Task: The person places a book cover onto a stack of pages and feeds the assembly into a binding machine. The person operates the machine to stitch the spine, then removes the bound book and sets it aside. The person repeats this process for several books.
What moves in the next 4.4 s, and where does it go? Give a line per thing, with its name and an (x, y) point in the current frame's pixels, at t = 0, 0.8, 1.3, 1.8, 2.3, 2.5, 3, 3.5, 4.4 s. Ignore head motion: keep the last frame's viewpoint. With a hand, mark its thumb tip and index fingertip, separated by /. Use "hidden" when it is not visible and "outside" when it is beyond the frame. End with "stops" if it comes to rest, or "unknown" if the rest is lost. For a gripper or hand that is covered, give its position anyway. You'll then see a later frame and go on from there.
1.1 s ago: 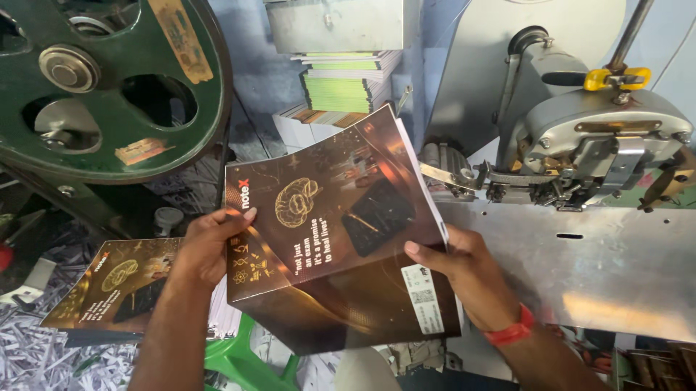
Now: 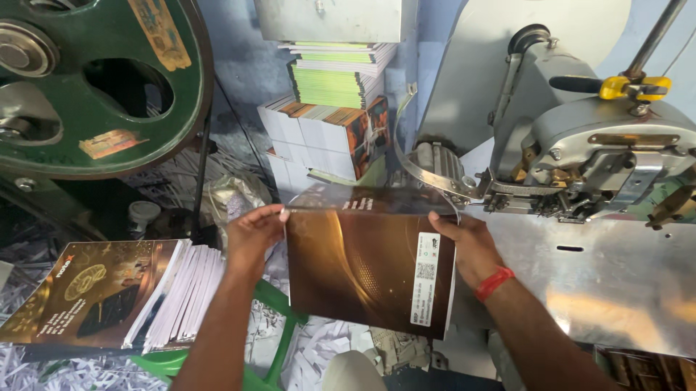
brown glossy notebook: (370, 261) (383, 261) (385, 261) (386, 261) (382, 260) (395, 261) (458, 274) (510, 282) (526, 284)
left hand: (288, 210)/(287, 199) (310, 193)/(306, 184) (307, 203)/(304, 185) (305, 204)/(303, 189) (358, 215)/(356, 199) (371, 217)/(366, 200) (436, 224)/(430, 205) (480, 228)/(471, 212) (478, 229)/(473, 211)
right hand: (433, 216)/(427, 221) (453, 247)/(450, 214) (393, 232)/(398, 196) (391, 230)/(396, 196) (392, 233)/(398, 198) (408, 239)/(415, 200) (513, 260)/(522, 234) (578, 238)/(596, 214) (584, 238)/(596, 219)

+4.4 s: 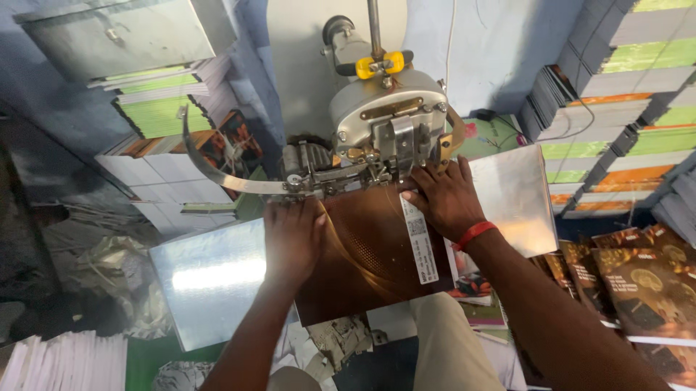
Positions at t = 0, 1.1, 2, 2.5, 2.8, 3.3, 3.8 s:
brown glossy notebook: (372, 250) (417, 240) (457, 224) (461, 220) (465, 221) (525, 204) (591, 236)
left hand: (319, 215)/(310, 199) (329, 200)/(326, 192) (368, 199)/(361, 186) (376, 201)/(365, 190) (376, 203)/(366, 187) (476, 246)/(456, 229) (557, 245)/(541, 238)
right hand: (402, 194)/(410, 174) (454, 181)/(458, 154) (415, 198)/(413, 162) (420, 197)/(419, 161) (426, 198)/(439, 176) (514, 191)/(522, 180) (603, 315)/(593, 285)

